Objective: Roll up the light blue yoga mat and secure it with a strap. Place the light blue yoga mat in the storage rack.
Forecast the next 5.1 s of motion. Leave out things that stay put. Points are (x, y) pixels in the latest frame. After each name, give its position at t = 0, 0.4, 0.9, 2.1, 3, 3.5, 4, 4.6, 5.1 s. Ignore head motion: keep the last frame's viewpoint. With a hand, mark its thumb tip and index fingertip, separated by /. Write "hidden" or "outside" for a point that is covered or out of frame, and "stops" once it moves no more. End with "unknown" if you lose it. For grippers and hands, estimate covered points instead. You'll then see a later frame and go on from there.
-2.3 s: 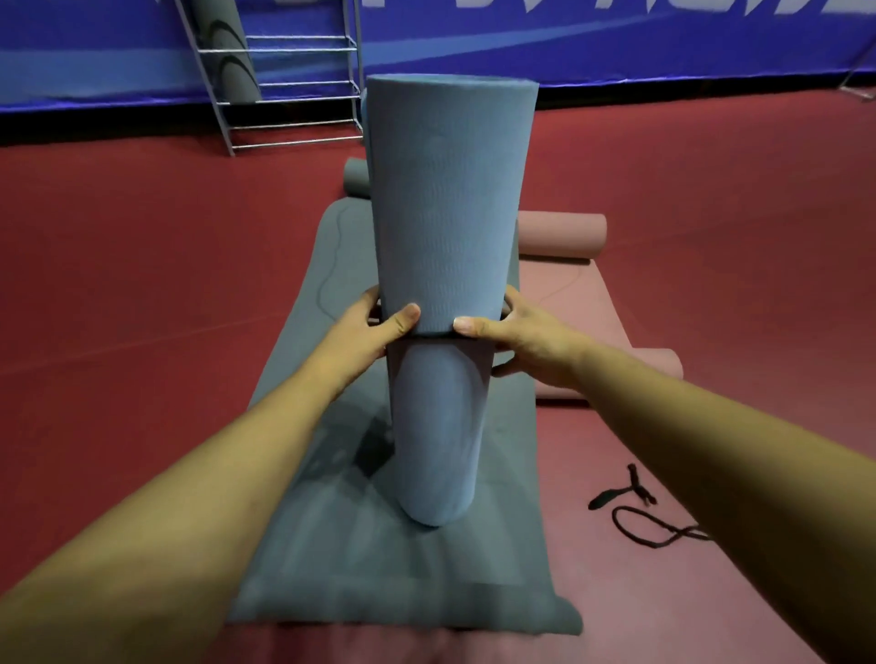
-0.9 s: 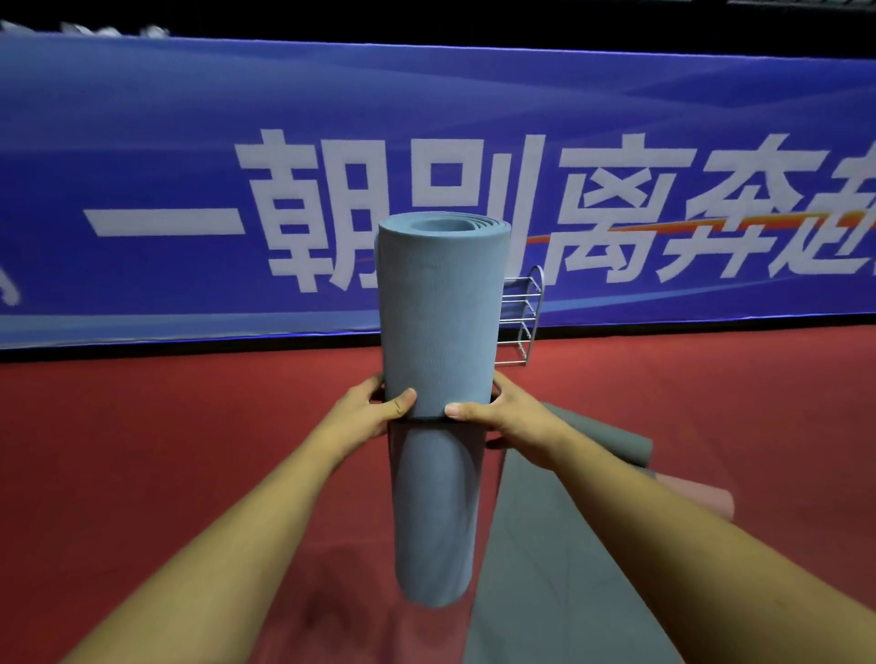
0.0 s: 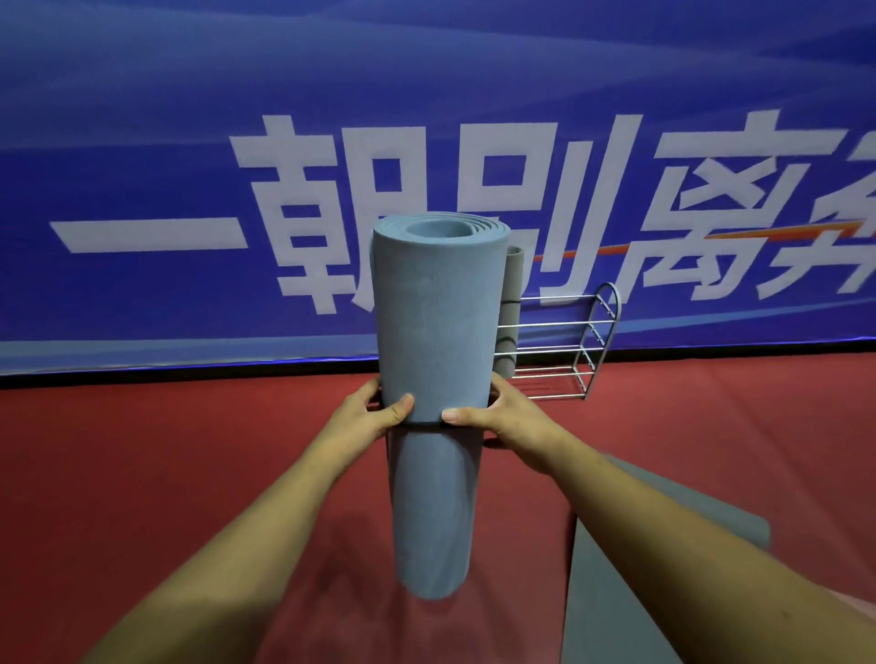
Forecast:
light blue rolled yoga mat: (435, 408) (498, 342) (556, 288) (543, 314) (528, 342) (519, 361) (517, 375) (515, 378) (519, 355)
left hand: (417, 398)/(405, 371) (487, 271)/(482, 266) (536, 198)/(538, 196) (564, 242)/(555, 236) (547, 250)/(543, 264) (541, 282)/(539, 290) (535, 301)/(533, 306) (528, 312)/(521, 323) (545, 269)/(544, 272)
right hand: (447, 421)/(452, 382) (504, 281)/(513, 264) (546, 205)/(557, 195) (574, 254)/(570, 247) (557, 292)/(553, 285) (551, 278)/(552, 288) (549, 298)/(549, 296) (553, 293)/(556, 297) (569, 269)/(570, 276)

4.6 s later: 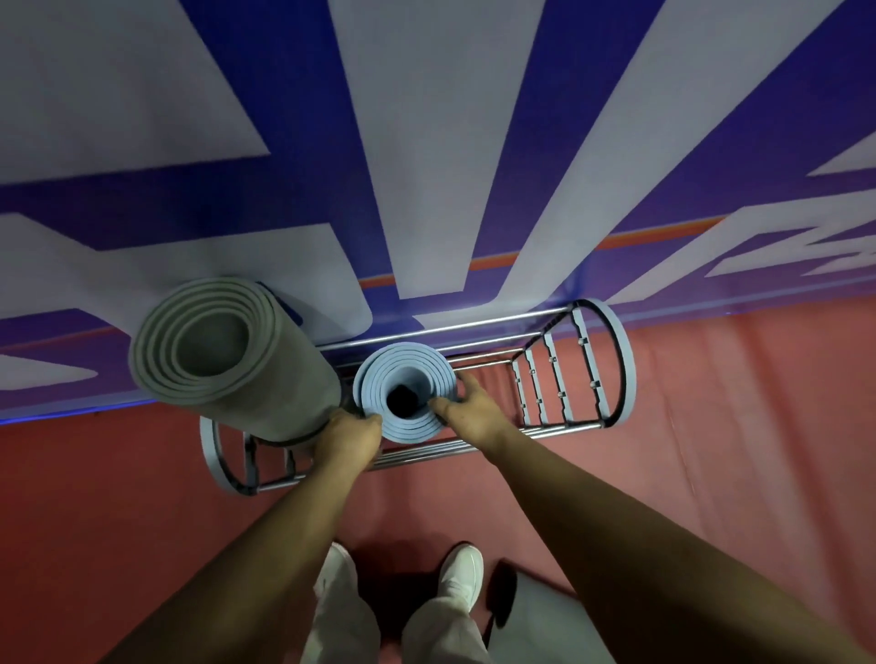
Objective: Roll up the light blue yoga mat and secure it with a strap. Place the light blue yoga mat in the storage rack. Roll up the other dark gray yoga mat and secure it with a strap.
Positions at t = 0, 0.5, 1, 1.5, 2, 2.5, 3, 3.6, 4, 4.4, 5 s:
light blue rolled yoga mat: (405, 393) (401, 382) (402, 357) (402, 357) (402, 357) (402, 357) (402, 357) (402, 357) (402, 357) (402, 357) hidden
left hand: (372, 419)/(359, 431) (382, 375)/(379, 393) (393, 371)/(399, 390) unknown
right hand: (429, 403)/(450, 374) (475, 370)/(485, 364) (625, 359)/(603, 382) unknown

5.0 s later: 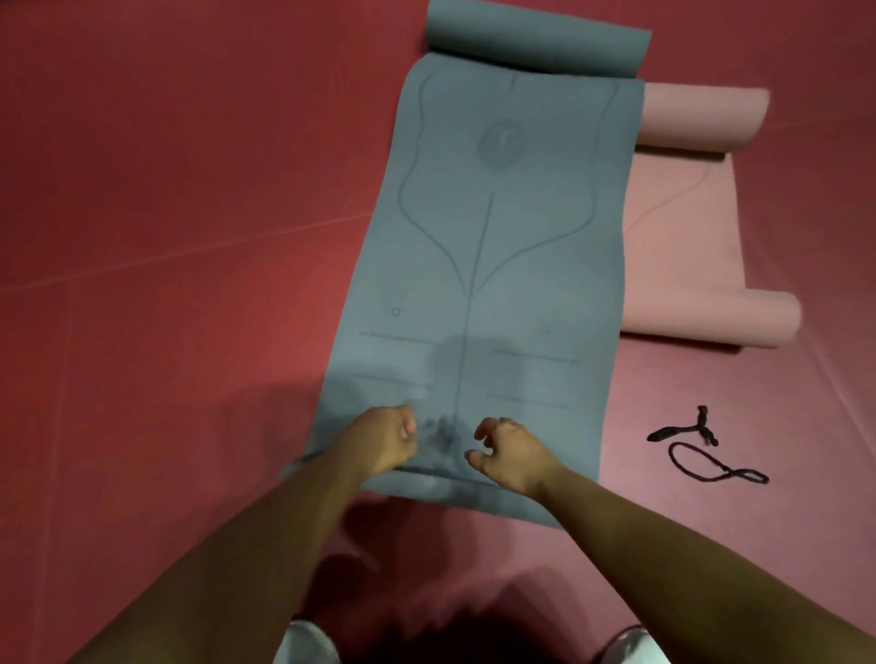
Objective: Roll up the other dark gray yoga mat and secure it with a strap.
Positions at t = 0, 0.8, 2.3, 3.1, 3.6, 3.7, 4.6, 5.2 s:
dark gray yoga mat with line markings: (482, 260) (474, 261) (491, 294) (498, 329) (497, 331) (497, 330) (500, 330) (498, 322)
left hand: (410, 442)/(414, 437) (420, 457)/(416, 462) (483, 496)/(476, 468) (497, 544)/(484, 512) (487, 539)/(477, 520) (479, 535)/(477, 519) (451, 561)/(455, 531) (464, 519)/(465, 494)
right hand: (469, 453)/(478, 437) (477, 463)/(477, 469) (532, 503)/(541, 489) (552, 520)/(560, 510) (558, 535)/(559, 506) (557, 536)/(561, 511) (553, 520)/(546, 498) (579, 521)/(574, 509)

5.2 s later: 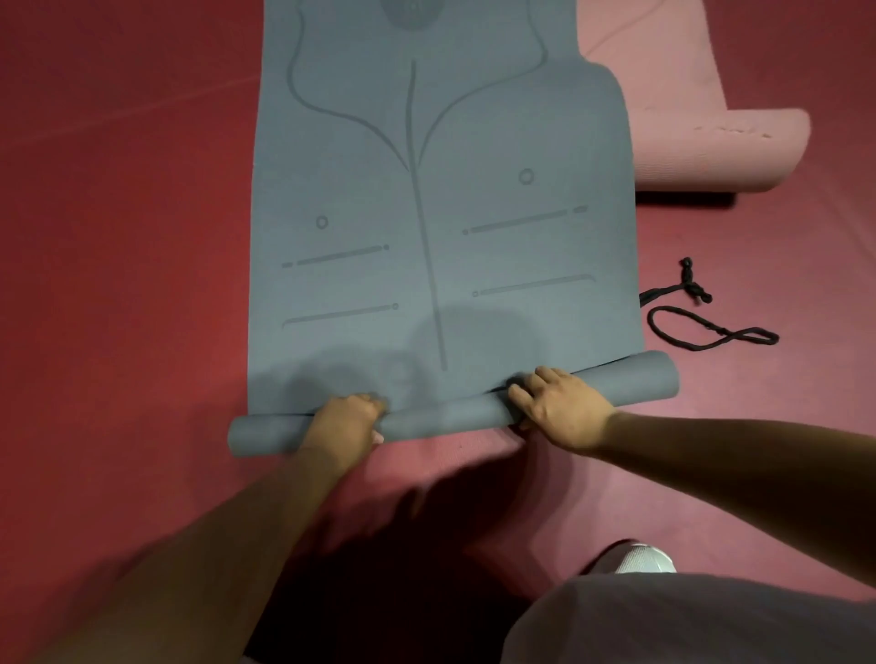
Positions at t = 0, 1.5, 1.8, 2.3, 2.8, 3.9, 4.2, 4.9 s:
dark gray yoga mat with line markings: (438, 226) (434, 210) (435, 206) (428, 196) (425, 182) (420, 183) (422, 216) (421, 205)
left hand: (380, 431)/(382, 401) (352, 431)/(372, 396) (388, 418)/(369, 379) (373, 358)/(372, 340) (385, 359)/(373, 310) (361, 360)/(373, 317) (361, 425)/(378, 374) (367, 387)/(370, 352)
right hand: (533, 410)/(528, 400) (511, 399)/(518, 354) (509, 367)/(510, 340) (494, 344)/(516, 327) (502, 322)/(513, 297) (504, 347)/(489, 307) (513, 399)/(486, 366) (508, 348)/(503, 331)

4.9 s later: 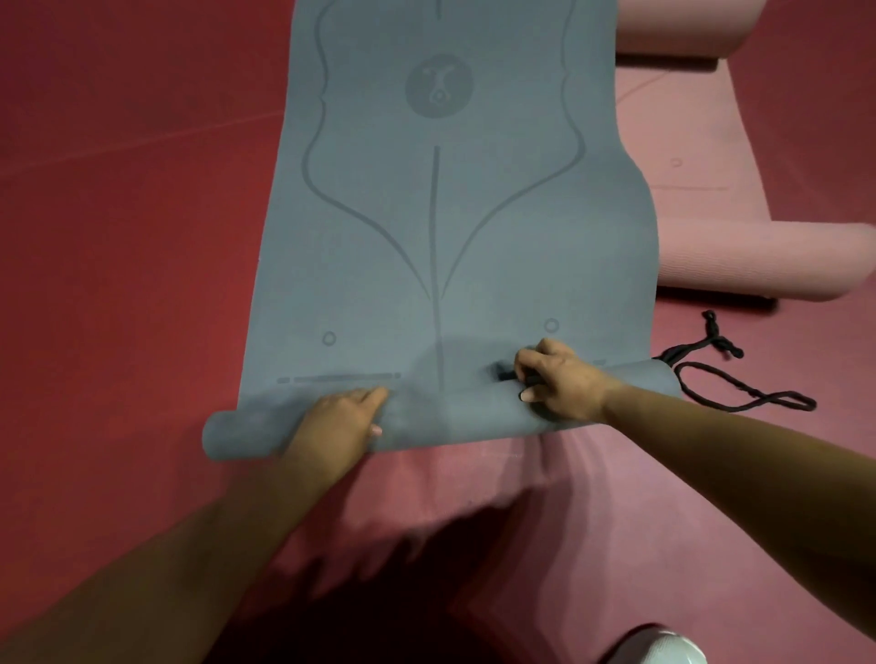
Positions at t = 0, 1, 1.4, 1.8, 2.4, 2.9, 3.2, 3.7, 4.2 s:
dark gray yoga mat with line markings: (445, 246) (445, 228) (448, 270) (448, 259) (447, 253) (455, 276) (453, 268) (448, 271) (434, 294)
left hand: (376, 432)/(381, 394) (355, 420)/(370, 361) (364, 500)/(393, 433) (371, 464)/(367, 418) (376, 453)/(366, 390) (385, 484)/(394, 402) (397, 484)/(386, 406) (362, 501)/(390, 432) (378, 558)/(395, 448)
right hand: (527, 399)/(523, 380) (509, 401)/(499, 344) (520, 484)/(526, 406) (508, 437)/(504, 390) (499, 452)/(511, 370) (513, 452)/(519, 384) (508, 430)/(518, 375) (500, 484)/(502, 392) (496, 493)/(485, 435)

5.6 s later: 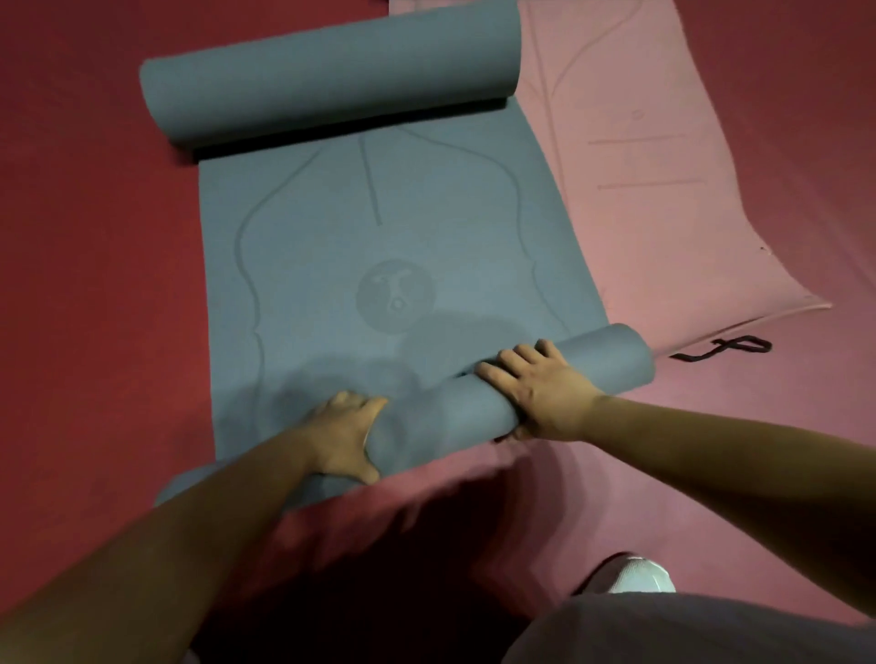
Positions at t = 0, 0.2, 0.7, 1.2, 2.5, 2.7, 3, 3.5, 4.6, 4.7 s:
dark gray yoga mat with line markings: (394, 267) (390, 261) (378, 240) (374, 227) (372, 253) (373, 256) (378, 282) (363, 257) (350, 301) (354, 306)
left hand: (376, 486)/(389, 407) (374, 451)/(380, 363) (376, 425)/(380, 351) (373, 395)/(369, 310) (375, 407)/(358, 335) (380, 412)/(363, 353) (388, 424)/(387, 372) (392, 414)/(361, 311) (384, 409)/(364, 345) (411, 456)/(363, 352)
right hand: (511, 447)/(486, 369) (501, 419)/(469, 350) (471, 389)/(486, 317) (485, 375)/(477, 289) (469, 349)/(476, 274) (495, 354)/(475, 273) (495, 356)/(471, 289) (443, 269)/(451, 257) (472, 350)/(439, 287) (469, 351)/(440, 285)

